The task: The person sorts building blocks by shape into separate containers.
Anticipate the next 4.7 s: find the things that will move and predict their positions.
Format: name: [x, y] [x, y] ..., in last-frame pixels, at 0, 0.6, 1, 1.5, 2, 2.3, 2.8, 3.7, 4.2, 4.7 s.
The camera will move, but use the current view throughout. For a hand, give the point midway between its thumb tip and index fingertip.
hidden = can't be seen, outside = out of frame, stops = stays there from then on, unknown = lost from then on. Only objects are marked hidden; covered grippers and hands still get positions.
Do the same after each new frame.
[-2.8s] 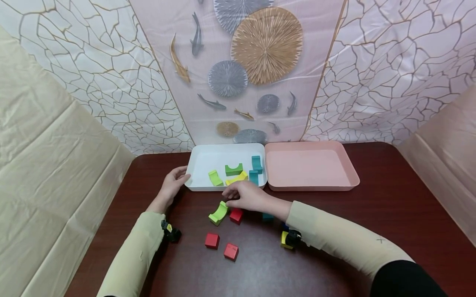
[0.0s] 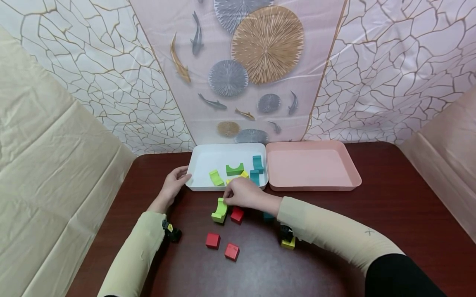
lime green arch block: [219, 210] [221, 197] [223, 184] [233, 171] [238, 165] [242, 163] [245, 163] [248, 164] stops
right hand: [229, 200] [231, 187] [235, 175] [242, 163] [248, 156] [251, 155] [254, 154] [256, 155] [256, 154] [257, 152]

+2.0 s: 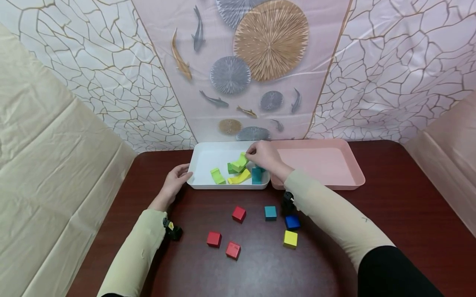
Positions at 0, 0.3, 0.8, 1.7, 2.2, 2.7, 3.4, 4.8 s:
lime green arch block: [240, 163] [244, 161] [247, 161] [249, 163] stops
right hand: [250, 155] [253, 153] [256, 153] [258, 154] [258, 152] [259, 150] [276, 146] [346, 143]

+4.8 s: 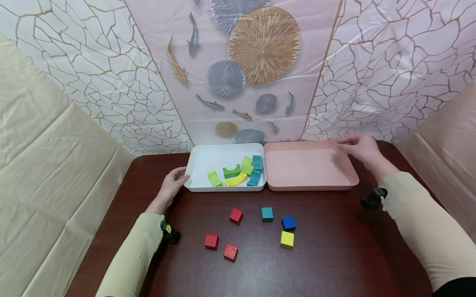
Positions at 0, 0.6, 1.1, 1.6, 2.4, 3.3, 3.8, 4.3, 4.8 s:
left hand: [193, 170] [194, 170] [193, 171] [193, 170] [189, 173] [186, 188] [192, 198] [205, 210] [215, 220]
right hand: [340, 144] [351, 152] [351, 156] stops

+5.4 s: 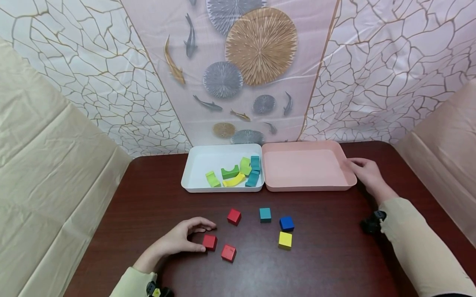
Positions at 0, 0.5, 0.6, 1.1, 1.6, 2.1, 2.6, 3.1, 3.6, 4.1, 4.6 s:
red cube block: [210, 243] [210, 241] [211, 241] [213, 239] [215, 231] [223, 215] [230, 203] [237, 190] [248, 179] [260, 171] [270, 167]
left hand: [217, 235] [217, 238] [217, 238] [218, 235] [219, 226] [227, 211] [234, 199] [241, 187] [251, 176] [263, 168] [273, 164]

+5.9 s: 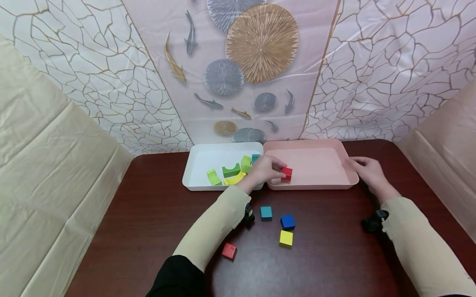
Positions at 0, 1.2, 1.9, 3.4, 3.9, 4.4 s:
left hand: [290, 170] [288, 173] [287, 167] [267, 167] [260, 178] [254, 186]

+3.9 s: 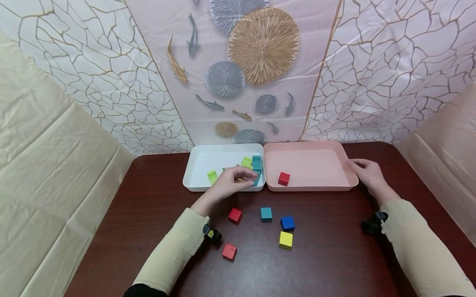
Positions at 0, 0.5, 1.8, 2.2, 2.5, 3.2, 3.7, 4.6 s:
red cube block: [235, 216] [235, 216] [235, 216] [235, 216] [235, 216] [236, 214] [236, 214] [239, 207]
left hand: [260, 179] [255, 187] [248, 205] [246, 211] [245, 212] [246, 213] [245, 213] [247, 204]

